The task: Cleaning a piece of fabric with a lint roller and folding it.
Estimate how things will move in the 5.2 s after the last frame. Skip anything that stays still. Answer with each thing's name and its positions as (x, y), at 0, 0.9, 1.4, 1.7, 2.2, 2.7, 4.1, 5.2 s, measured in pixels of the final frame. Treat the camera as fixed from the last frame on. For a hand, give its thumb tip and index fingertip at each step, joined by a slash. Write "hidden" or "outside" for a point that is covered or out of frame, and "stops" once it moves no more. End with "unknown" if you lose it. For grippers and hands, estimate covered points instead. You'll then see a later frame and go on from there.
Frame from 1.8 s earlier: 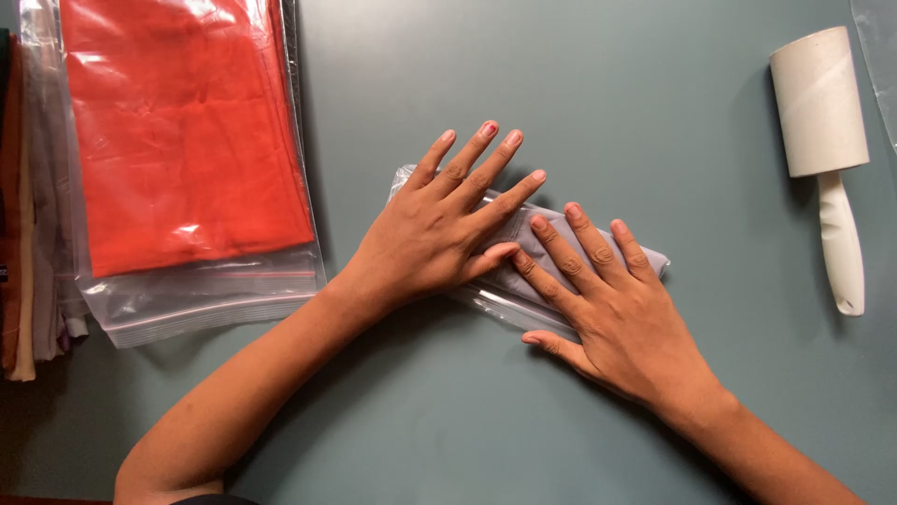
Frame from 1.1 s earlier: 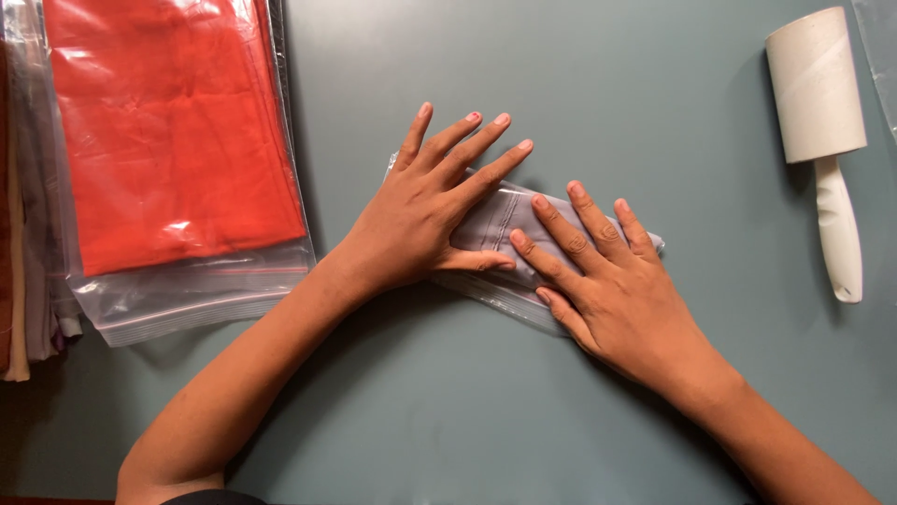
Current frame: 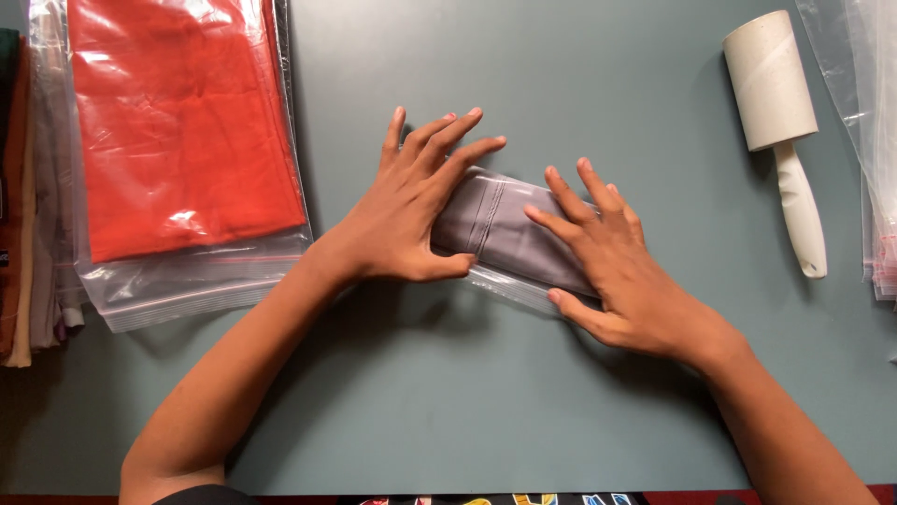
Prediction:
grey fabric in clear zip bag: (512, 231) (527, 234) (522, 219) (521, 219) (538, 155) (531, 148) (500, 70) (482, 82)
left hand: (484, 261)/(495, 148) (444, 194)/(452, 160) (429, 201)/(410, 197) (449, 201)/(409, 209) (457, 190)/(465, 137) (469, 220)/(465, 184) (500, 226)/(504, 235) (522, 242)/(518, 258)
right hand: (551, 291)/(523, 218) (653, 198)/(646, 182) (650, 237)/(658, 216) (621, 227)/(619, 236) (618, 217)/(614, 176) (602, 239)/(593, 224) (580, 263)/(577, 237) (561, 254)/(558, 261)

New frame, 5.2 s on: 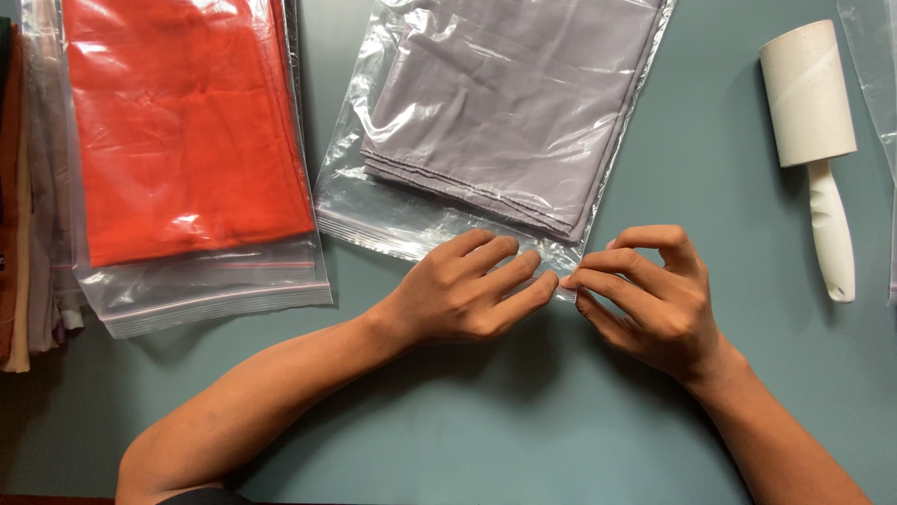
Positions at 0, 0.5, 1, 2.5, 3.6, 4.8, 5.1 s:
grey fabric in clear zip bag: (505, 91) (512, 87) (526, 73) (544, 78) (557, 88) (555, 101) (556, 99)
left hand: (541, 263)/(537, 278) (530, 247)/(534, 261) (525, 230)/(527, 238) (479, 242)/(414, 236) (518, 255)/(496, 278) (522, 270)/(514, 285) (519, 258)/(511, 274)
right hand: (579, 272)/(577, 280) (601, 260)/(605, 268) (620, 244)/(622, 238) (687, 183)/(705, 195) (601, 258)/(599, 239) (577, 273)/(585, 275) (582, 270)/(581, 266)

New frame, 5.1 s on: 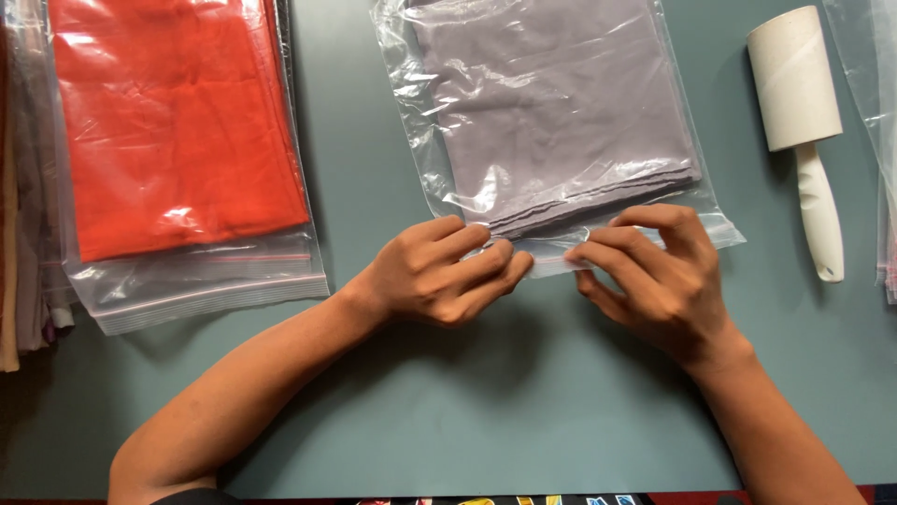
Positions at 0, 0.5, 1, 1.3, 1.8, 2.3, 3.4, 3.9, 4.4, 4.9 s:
grey fabric in clear zip bag: (549, 84) (549, 84) (549, 84) (544, 82) (542, 84) (543, 81) (538, 71) (539, 71) (545, 86) (564, 135)
left hand: (516, 243)/(509, 259) (506, 245)/(495, 255) (518, 250)/(505, 266) (504, 237)/(494, 257) (500, 230)/(485, 253) (500, 227)/(485, 248) (484, 229)/(455, 230) (484, 226)/(452, 227) (468, 291)/(450, 234) (467, 175)/(431, 101)
right hand: (578, 255)/(577, 252) (604, 240)/(608, 247) (574, 253)/(581, 252) (608, 235)/(604, 240) (628, 227)/(625, 235) (637, 221)/(638, 231) (670, 221)/(676, 228) (691, 227)/(688, 227) (699, 270)/(674, 260) (708, 206)/(712, 153)

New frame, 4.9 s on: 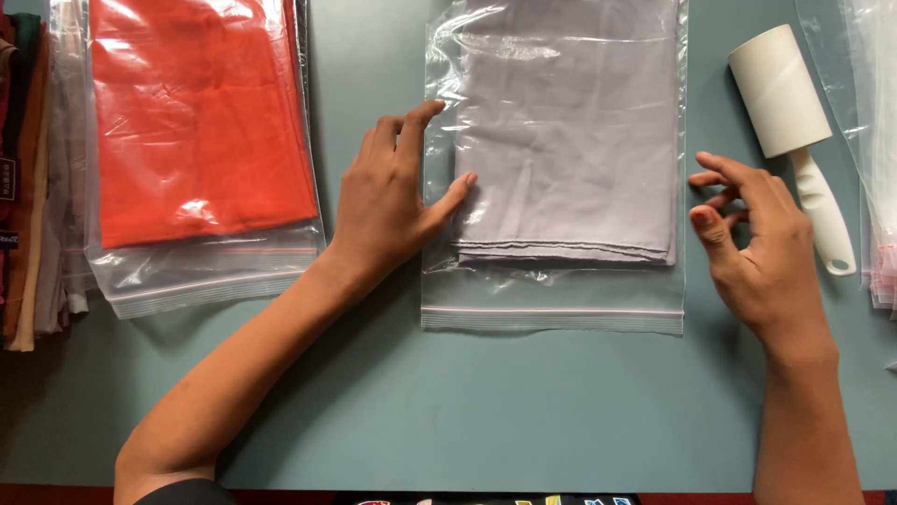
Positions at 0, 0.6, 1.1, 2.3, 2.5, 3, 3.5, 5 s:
grey fabric in clear zip bag: (561, 140) (545, 199) (393, 196) (177, 114) (177, 110) (177, 105) (183, 91) (196, 85)
left hand: (469, 177)/(437, 107) (442, 188)/(448, 103) (274, 163)/(297, 67) (225, 177)/(138, 99) (199, 186)/(95, 125) (199, 170)/(96, 112) (206, 167)/(99, 119) (497, 245)/(496, 163)
right hand: (695, 207)/(699, 161) (677, 218)/(679, 160) (503, 206)/(494, 114) (299, 120)/(284, 39) (300, 119)/(289, 49) (293, 111)/(285, 58) (299, 77)/(287, 28) (563, 237)/(559, 185)

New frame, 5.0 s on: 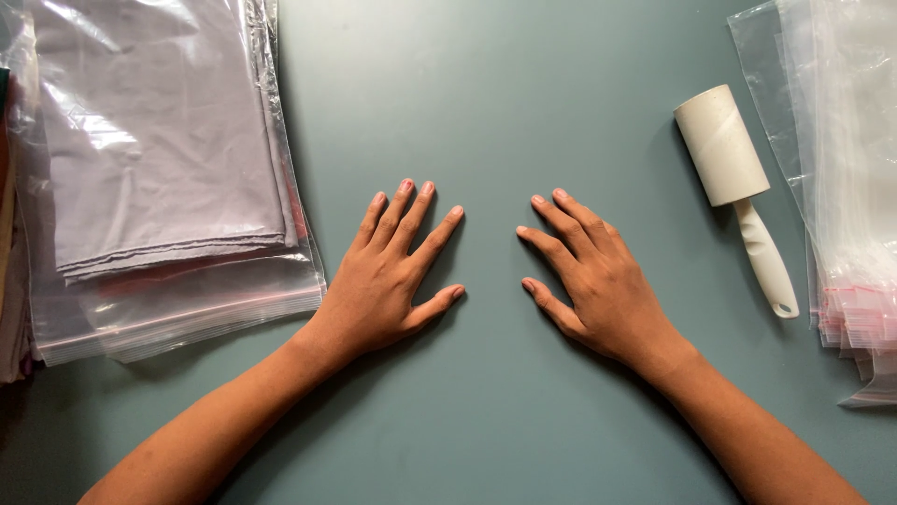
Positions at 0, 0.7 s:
left hand: (463, 287)/(460, 209) (443, 263)/(407, 182)

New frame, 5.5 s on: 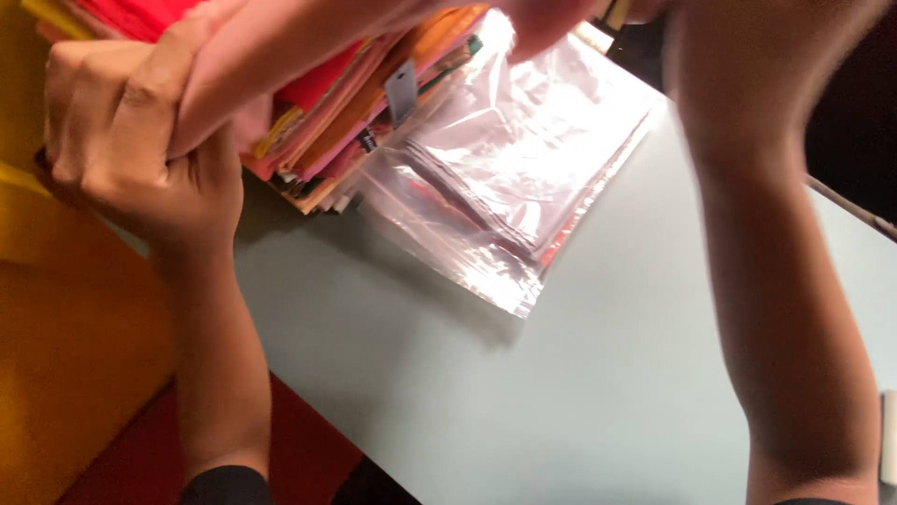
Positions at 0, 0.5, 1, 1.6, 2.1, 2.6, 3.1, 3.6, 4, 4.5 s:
salmon pink fabric: (308, 42) (809, 284) (825, 352) (667, 359) (667, 360) (695, 408) (651, 407) (679, 371) (707, 344) (711, 334)
left hand: (198, 63)/(213, 14) (636, 120)/(608, 105) (644, 352)/(659, 341) (646, 225)/(653, 216) (641, 223)/(662, 236) outside outside outside/(646, 504) outside/(655, 498) (591, 436)/(637, 383)

